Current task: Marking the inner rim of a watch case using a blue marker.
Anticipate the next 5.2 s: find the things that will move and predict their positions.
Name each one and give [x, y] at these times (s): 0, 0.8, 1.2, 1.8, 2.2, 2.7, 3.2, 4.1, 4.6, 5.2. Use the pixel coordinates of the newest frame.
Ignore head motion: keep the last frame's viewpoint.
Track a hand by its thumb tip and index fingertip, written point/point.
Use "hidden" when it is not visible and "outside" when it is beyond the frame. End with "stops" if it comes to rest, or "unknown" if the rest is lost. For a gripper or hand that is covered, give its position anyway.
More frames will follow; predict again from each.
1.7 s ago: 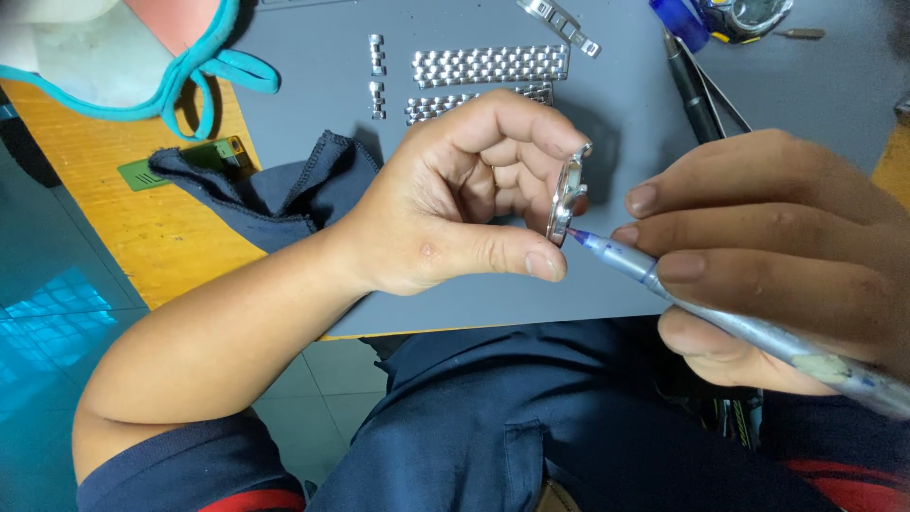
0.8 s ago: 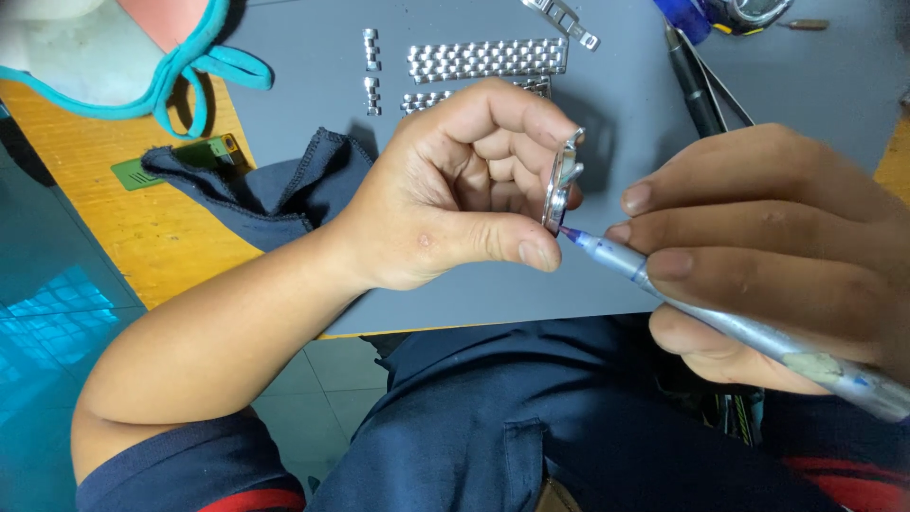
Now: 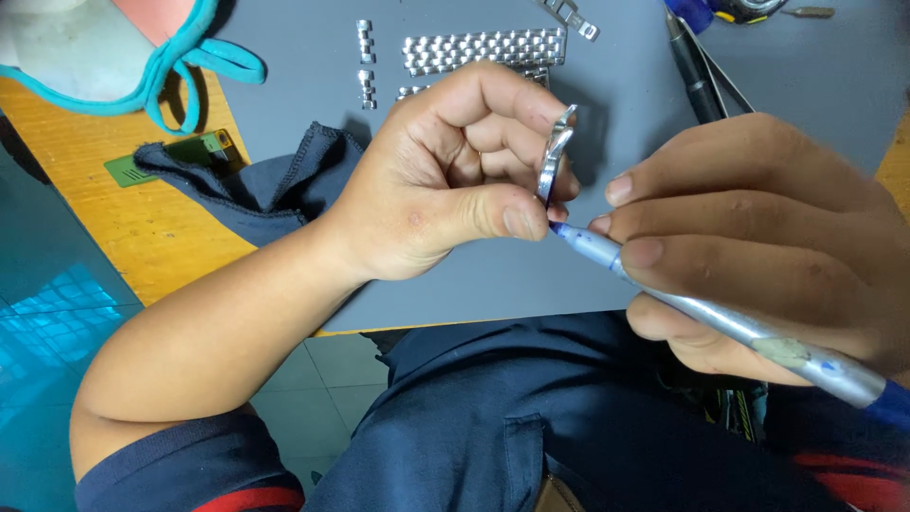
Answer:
silver watch case with purple rim: [555, 161] [552, 151] [552, 150] [552, 142] [551, 141] [542, 125] [530, 127] [594, 186] [575, 193] [573, 186]
blue and silver marker: [737, 326] [729, 323] [727, 321] [720, 312] [720, 310] [722, 307] [789, 220] [728, 157] [690, 172] [775, 290]
left hand: [540, 231]/[557, 127] [534, 210]/[557, 121] [532, 202]/[562, 120] [530, 190]/[559, 112] [522, 178]/[558, 108] [500, 145]/[558, 100] [467, 99]/[553, 126] [529, 264]/[568, 119] [555, 274]/[563, 133] [555, 261]/[578, 118]
right hand: [614, 267]/[628, 252] [604, 264]/[626, 253] [606, 275]/[622, 249] [601, 262]/[612, 242] [598, 271]/[613, 240] [600, 274]/[611, 229] [662, 247]/[699, 218] [577, 235]/[655, 185] [566, 242]/[625, 176] [692, 315]/[740, 264]

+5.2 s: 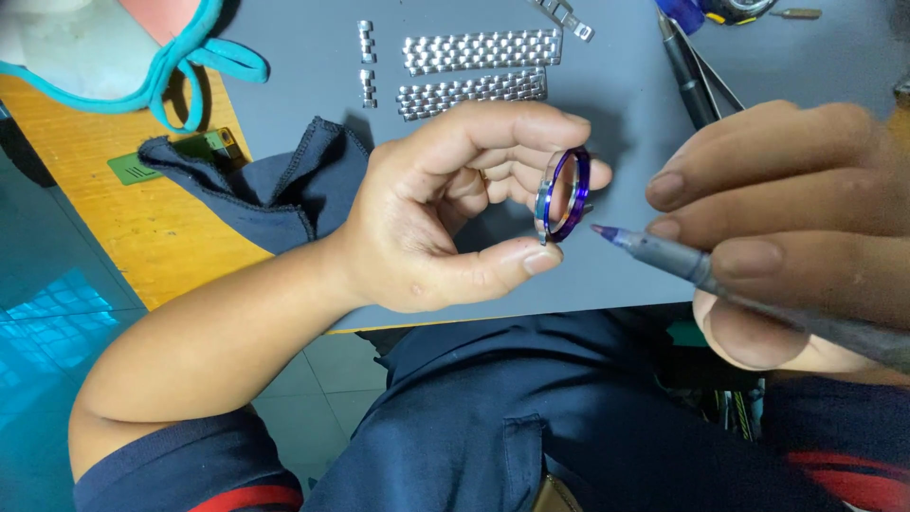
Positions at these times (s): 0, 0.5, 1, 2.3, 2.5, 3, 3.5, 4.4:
blue and silver marker: [761, 299] [743, 312] [733, 315] [736, 329] [738, 326] [735, 328] [731, 332] [728, 337]
right hand: [681, 322]/[724, 274] [657, 335]/[659, 278] [647, 337]/[650, 282] [640, 343]/[659, 293] [645, 341]/[661, 290] [635, 338]/[658, 292] [636, 339]/[659, 294] [609, 307]/[647, 291]

